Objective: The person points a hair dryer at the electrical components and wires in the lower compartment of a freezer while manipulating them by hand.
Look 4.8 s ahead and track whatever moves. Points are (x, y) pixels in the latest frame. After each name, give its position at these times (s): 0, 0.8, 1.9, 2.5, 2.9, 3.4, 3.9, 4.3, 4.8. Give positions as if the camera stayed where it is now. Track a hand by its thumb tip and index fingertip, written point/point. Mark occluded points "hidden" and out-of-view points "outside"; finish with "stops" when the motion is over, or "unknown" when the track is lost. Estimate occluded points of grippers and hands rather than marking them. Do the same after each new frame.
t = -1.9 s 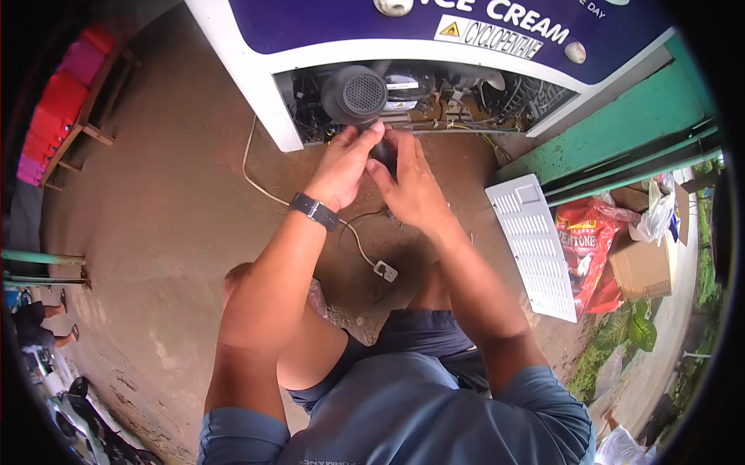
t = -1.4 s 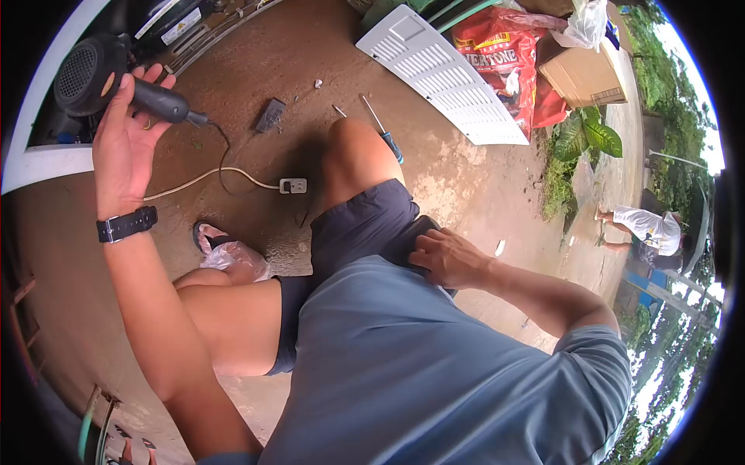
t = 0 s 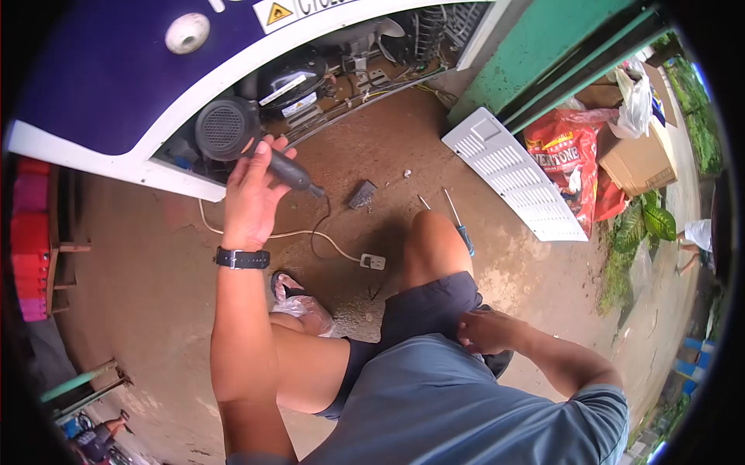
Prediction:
dark gray hair dryer: (236, 134) (251, 121) (245, 122) (243, 136) (241, 127) (239, 126) (240, 128) (239, 127) (232, 131)
black electrical components with wires: hidden (215, 188) (233, 172) (234, 177) stops
left hand: (260, 146)/(269, 138) (219, 170)/(233, 187) (230, 160)/(245, 163) (231, 165)/(241, 169) (231, 166)/(242, 170) (231, 166)/(241, 167) (232, 165)/(242, 168) (230, 165)/(242, 167) (225, 167)/(240, 167)
right hand: (468, 349)/(463, 338) (282, 177)/(270, 137) (275, 184)/(273, 141) (280, 193)/(277, 147) (275, 188)/(274, 140) stops

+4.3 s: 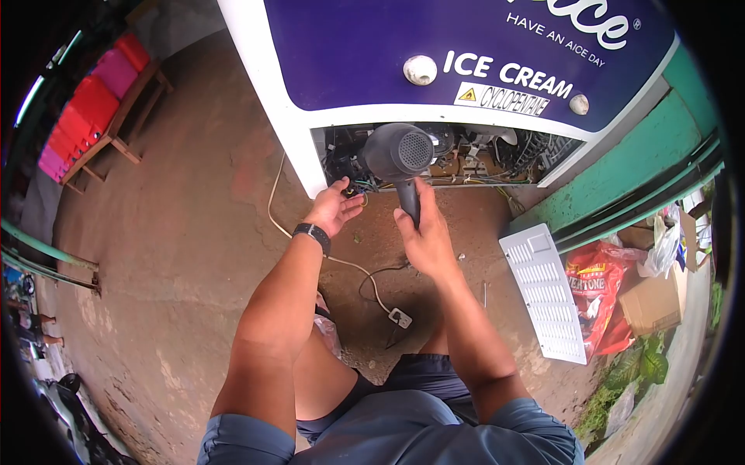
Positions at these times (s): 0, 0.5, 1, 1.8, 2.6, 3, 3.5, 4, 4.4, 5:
dark gray hair dryer: (398, 155) (393, 154) (393, 153) (391, 155) (386, 160) (371, 203) (390, 232) (426, 211) (412, 218) (385, 229)
black electrical components with wires: (352, 188) (349, 186) (351, 186) (365, 182) (354, 186) (342, 173) (348, 177) (352, 175) (350, 170) (355, 167)
left hand: (347, 177)/(352, 184) (343, 175)/(351, 183) (342, 175)/(353, 185) (347, 173)/(357, 180) (346, 177)/(354, 182) (342, 171)/(356, 173) (338, 166)/(354, 177) (337, 166)/(355, 181) (337, 160)/(356, 179) (341, 160)/(361, 173)
right hand: (402, 213)/(416, 178) (399, 212)/(415, 176) (397, 211)/(412, 176) (398, 207)/(410, 174) (396, 217)/(410, 181) (393, 249)/(402, 214) (405, 267)/(416, 236) (418, 253)/(431, 225) (409, 258)/(421, 230) (397, 269)/(407, 234)

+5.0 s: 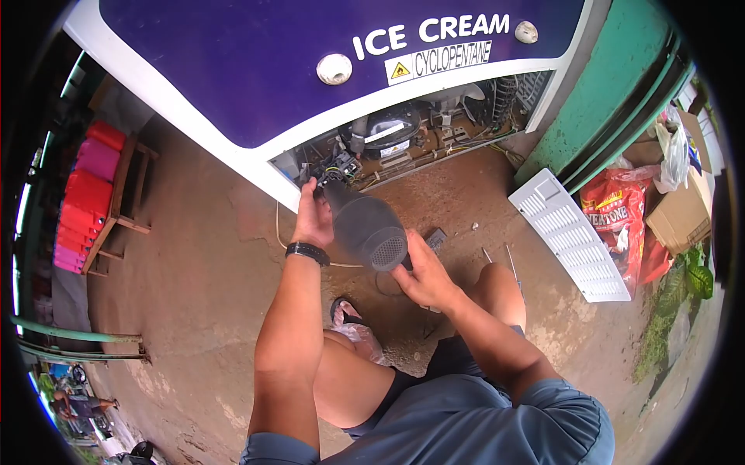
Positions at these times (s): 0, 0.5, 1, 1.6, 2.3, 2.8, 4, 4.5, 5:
dark gray hair dryer: (368, 230) (391, 214) (401, 209) (363, 237) (411, 200) (425, 185) (413, 194) (409, 203) (368, 232)
right hand: (392, 265)/(390, 230) (408, 256)/(409, 223) (411, 249)/(414, 221) (391, 269)/(389, 237) (410, 246)/(418, 210) (417, 234)/(429, 196) (409, 243)/(418, 209) (407, 248)/(417, 212) (391, 269)/(391, 236)

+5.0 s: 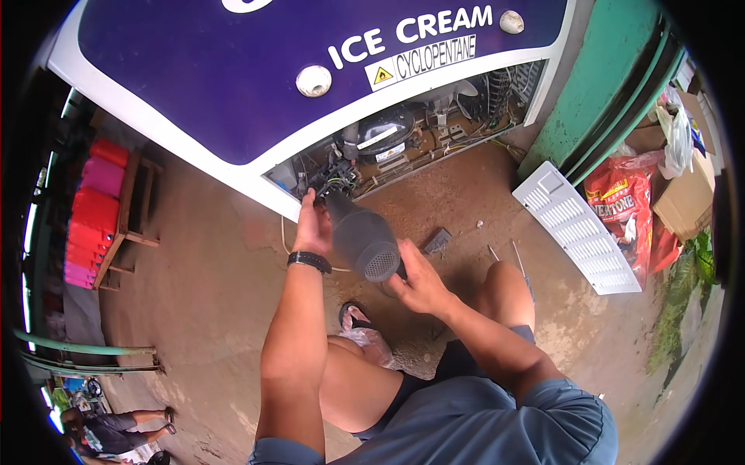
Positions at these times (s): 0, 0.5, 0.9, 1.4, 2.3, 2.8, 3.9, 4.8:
dark gray hair dryer: (364, 239) (361, 242) (366, 237) (363, 240) (376, 233) (414, 201) (383, 230) (379, 237)
right hand: (390, 275)/(388, 242) (390, 274)/(387, 243) (392, 270)/(390, 239) (391, 271)/(388, 242) (398, 264)/(397, 239) (406, 251)/(410, 220) (393, 269)/(393, 241) (397, 269)/(395, 239)

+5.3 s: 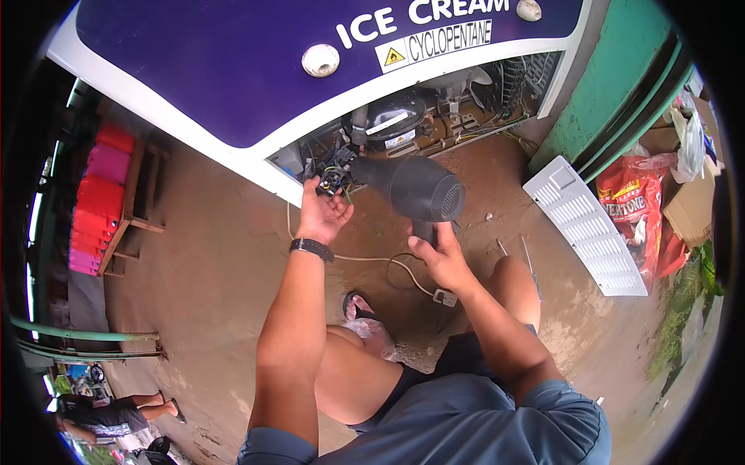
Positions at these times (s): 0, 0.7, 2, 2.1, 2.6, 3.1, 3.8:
dark gray hair dryer: (419, 189) (416, 180) (371, 233) (373, 232) (413, 191) (420, 185) (375, 220)
left hand: (316, 177)/(337, 191) (315, 171)/(337, 188) (318, 170)/(347, 181) (319, 168)/(349, 181) (312, 170)/(334, 191) (311, 169)/(334, 190) (317, 169)/(348, 181)
right hand: (412, 242)/(421, 207) (418, 231)/(424, 195) (407, 262)/(402, 230) (409, 260)/(404, 229) (419, 236)/(424, 205) (421, 236)/(428, 196) (402, 258)/(400, 225)

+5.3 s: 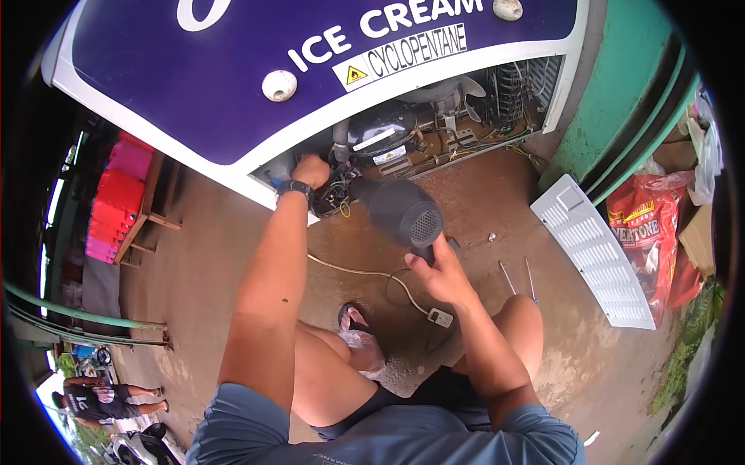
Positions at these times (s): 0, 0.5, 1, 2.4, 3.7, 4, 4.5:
dark gray hair dryer: (403, 213) (417, 218) (441, 205) (395, 185) (381, 175) (370, 180) (364, 174)
right hand: (410, 255)/(417, 226) (419, 264)/(427, 225) (436, 256)/(444, 222) (395, 244)/(407, 202) (378, 240)/(388, 210) (370, 243)/(379, 214) (369, 237)/(379, 205)

